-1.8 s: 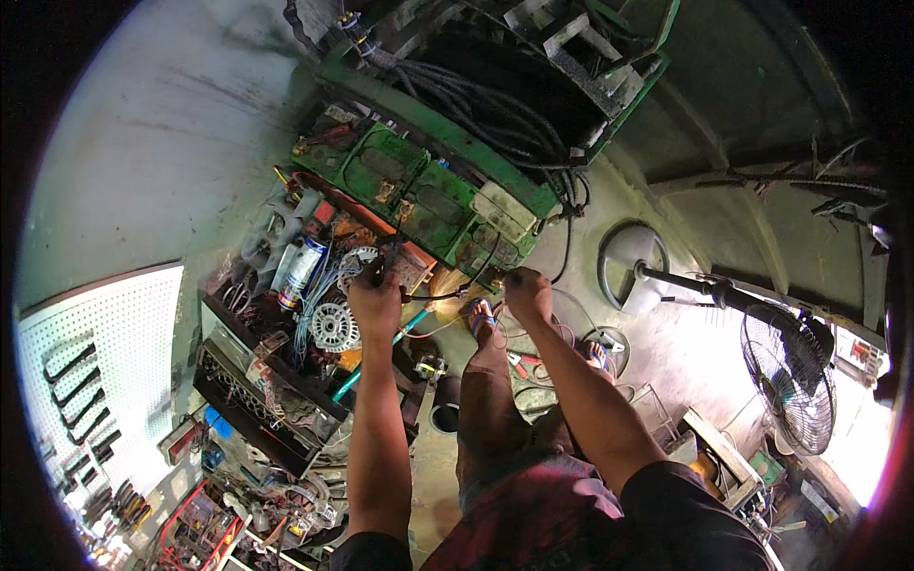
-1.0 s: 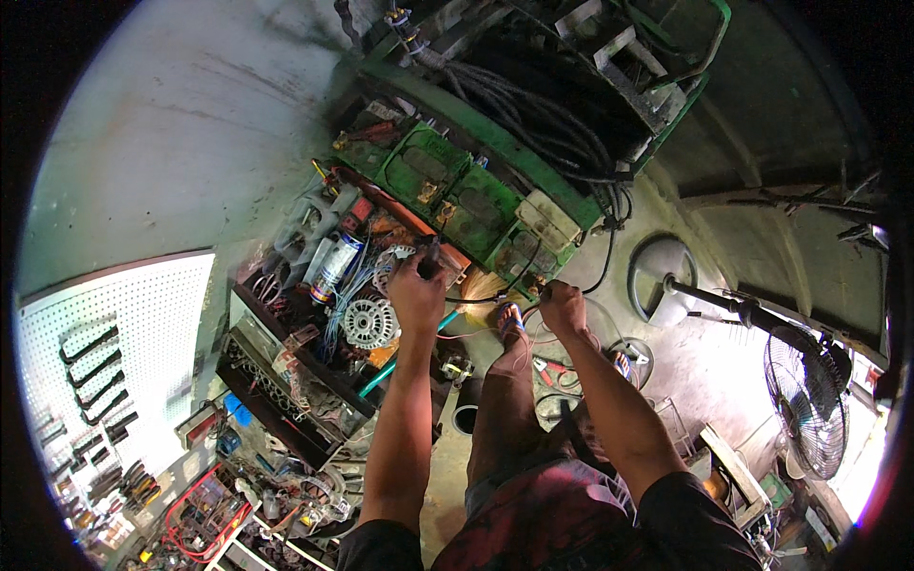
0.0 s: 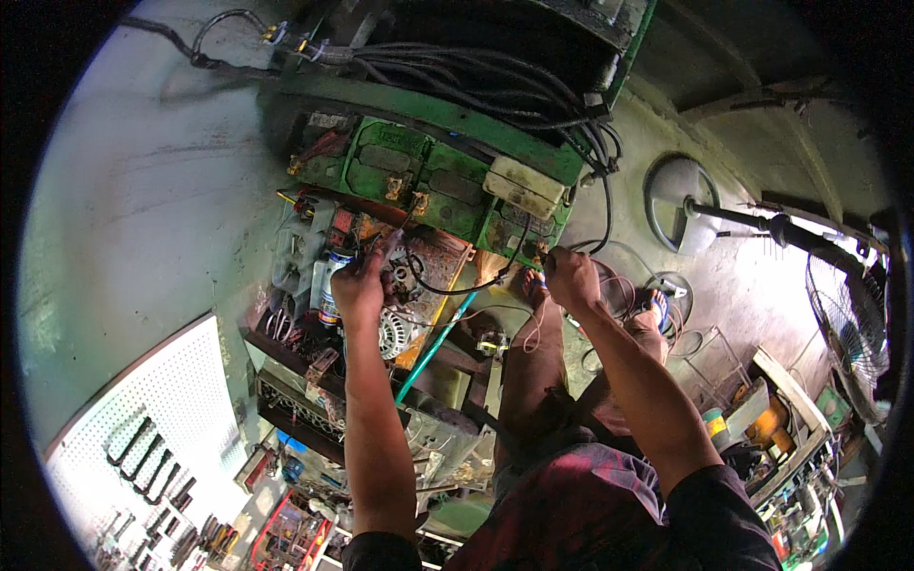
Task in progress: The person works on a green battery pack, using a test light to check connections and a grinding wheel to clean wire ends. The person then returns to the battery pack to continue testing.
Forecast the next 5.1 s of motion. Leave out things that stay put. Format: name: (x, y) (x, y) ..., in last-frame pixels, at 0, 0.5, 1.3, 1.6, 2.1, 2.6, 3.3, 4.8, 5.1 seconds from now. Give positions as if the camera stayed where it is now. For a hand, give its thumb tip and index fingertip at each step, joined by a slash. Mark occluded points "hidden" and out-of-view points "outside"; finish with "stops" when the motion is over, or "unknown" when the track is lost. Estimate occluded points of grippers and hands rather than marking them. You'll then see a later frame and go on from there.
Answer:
test light probe with wire lead and clip: (388, 246) (387, 241) (378, 252) (397, 262) (471, 336) (580, 302) (593, 269) (600, 279) (602, 275)
left hand: (378, 250)/(380, 261) (375, 245)/(380, 253) (360, 255)/(370, 267) (383, 275)/(390, 273) (478, 356)/(482, 339) (598, 300)/(600, 291) (604, 270)/(612, 256) (605, 293)/(614, 273) (604, 289)/(610, 268)
right hand: (547, 266)/(551, 263) (545, 263)/(551, 262) (543, 265)/(550, 264) (545, 265)/(549, 266) (419, 173)/(430, 170) (425, 190)/(424, 184) stops

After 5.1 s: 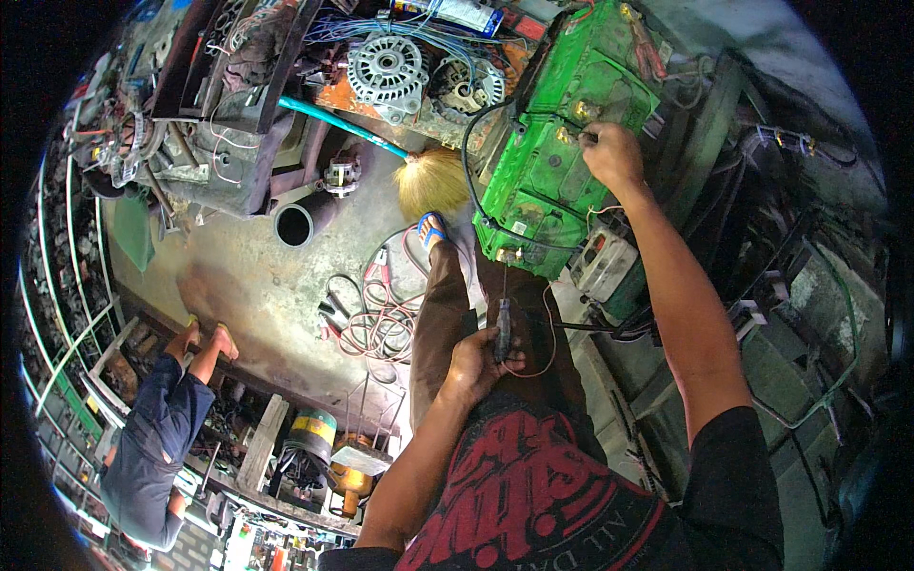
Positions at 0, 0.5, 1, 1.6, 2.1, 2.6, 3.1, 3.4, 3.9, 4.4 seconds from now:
test light probe with wire lead and clip: (503, 323) (502, 319) (502, 320) (508, 319) (505, 320) (489, 320) (396, 10) outside outside outside
left hand: (491, 328)/(511, 330) (489, 324)/(507, 324) (490, 326)/(509, 329) (496, 323)/(517, 329) (493, 326)/(510, 328) (477, 323)/(490, 326) (389, 13)/(383, 20) outside outside outside
right hand: (581, 139)/(585, 134) (581, 138)/(584, 132) (579, 139)/(583, 134) (579, 140)/(582, 135) (576, 139)/(580, 133) (572, 145)/(578, 140) (613, 129)/(611, 135) (585, 137)/(588, 145) (570, 123)/(581, 133) (567, 117)/(574, 125)

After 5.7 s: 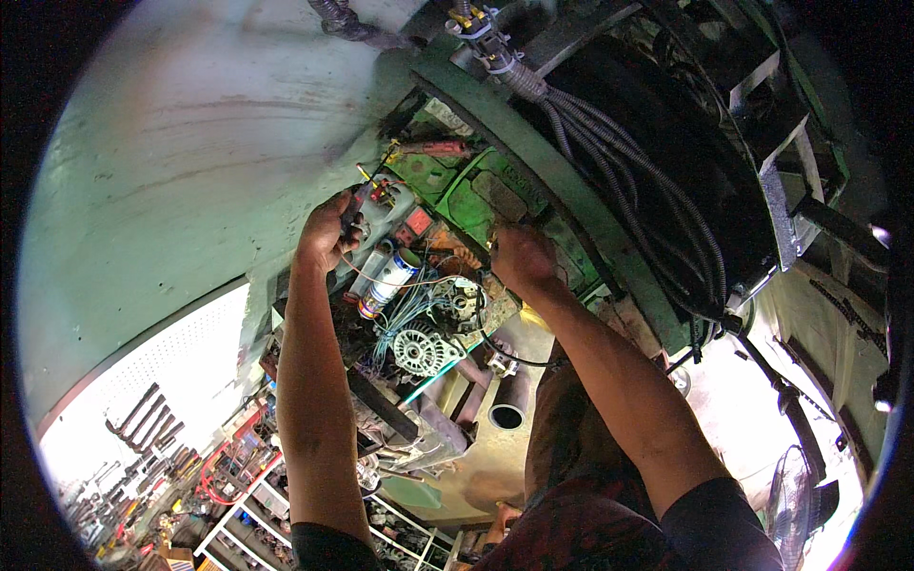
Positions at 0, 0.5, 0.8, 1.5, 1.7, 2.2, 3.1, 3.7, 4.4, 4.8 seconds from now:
test light probe with wire lead and clip: (356, 201) (358, 218) (339, 324) (301, 481) (300, 488) (296, 513) (333, 531) (346, 489) (363, 468) (376, 465)
left hand: (347, 194)/(359, 201) (341, 212)/(367, 207) (309, 333)/(351, 299) (272, 521)/(279, 476) (275, 532)/(277, 491) (278, 557)/(281, 509) (308, 546)/(349, 518) (396, 530)/(409, 521) (392, 507)/(363, 490) (391, 510)/(376, 470)
right hand: (495, 251)/(501, 242) (499, 243)/(497, 224) (454, 369)/(435, 345) (401, 511)/(402, 492) (407, 518)/(413, 504) (388, 544)/(390, 520) (351, 555)/(338, 517) (334, 518)/(337, 489) (348, 479)/(369, 459) (363, 463)/(384, 445)

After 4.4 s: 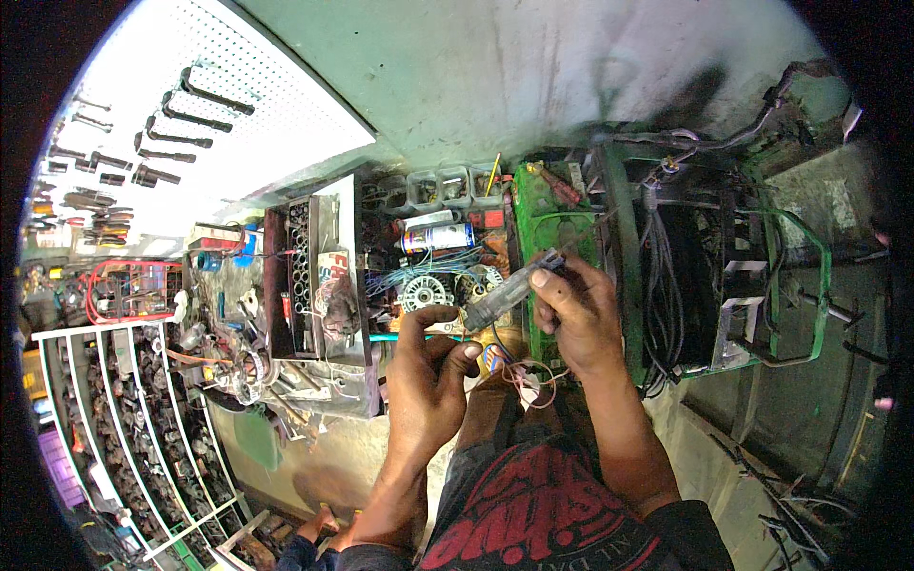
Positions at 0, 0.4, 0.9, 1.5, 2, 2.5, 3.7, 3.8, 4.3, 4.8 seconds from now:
test light probe with wire lead and clip: (517, 285) (512, 295) (508, 291) (497, 182) (495, 168) (491, 162) (494, 152) (493, 153) (506, 168) (505, 216)
left hand: (471, 347)/(453, 320) (480, 343)/(471, 313) (483, 312)/(485, 328) (495, 181)/(476, 193) (493, 164)/(470, 179) (487, 154)/(470, 173) (493, 143)/(472, 157) (491, 144)/(474, 157) (499, 162)/(499, 179) (500, 244)/(515, 238)
right hand: (534, 274)/(533, 280) (529, 279)/(527, 285) (508, 293)/(509, 298) (539, 282)/(553, 273) (543, 266)/(555, 255) (535, 263)/(549, 259) (537, 266)/(551, 259) (535, 265)/(551, 259) (543, 268)/(559, 254) (532, 322)/(530, 289)

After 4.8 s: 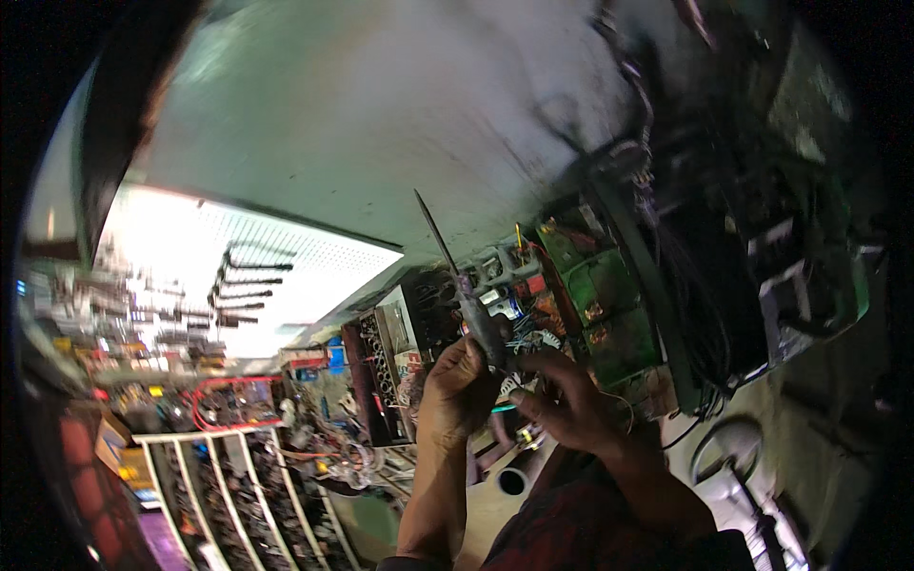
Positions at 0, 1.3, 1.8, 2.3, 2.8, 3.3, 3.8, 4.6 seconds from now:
test light probe with wire lead and clip: (476, 314) (432, 435) (463, 481) outside outside outside outside outside
left hand: (469, 342)/(496, 326) (443, 459)/(460, 444) (475, 515)/(477, 488) outside outside outside outside outside
right hand: (520, 393)/(519, 365) (450, 436)/(419, 405) (495, 492)/(480, 462) (504, 568)/(482, 548) outside outside outside (534, 551)/(536, 546)

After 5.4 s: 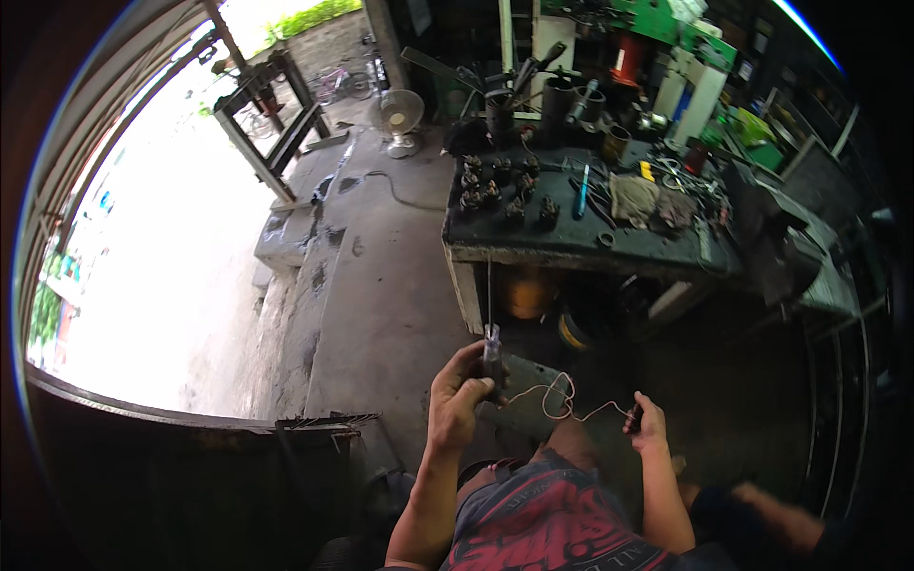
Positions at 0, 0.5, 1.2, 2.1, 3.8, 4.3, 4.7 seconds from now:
test light probe with wire lead and clip: (493, 357) (585, 247) (552, 291) hidden (542, 312) stops
left hand: (487, 381)/(495, 344) (588, 266)/(575, 243) (549, 290)/(559, 288) (555, 326)/(551, 318) (540, 318)/(546, 306) (540, 321)/(546, 314) (537, 318)/(545, 300)
right hand: (638, 394)/(638, 408) (625, 309)/(636, 325) (546, 329)/(546, 317) (575, 322)/(563, 314) (560, 314)/(558, 304) stops

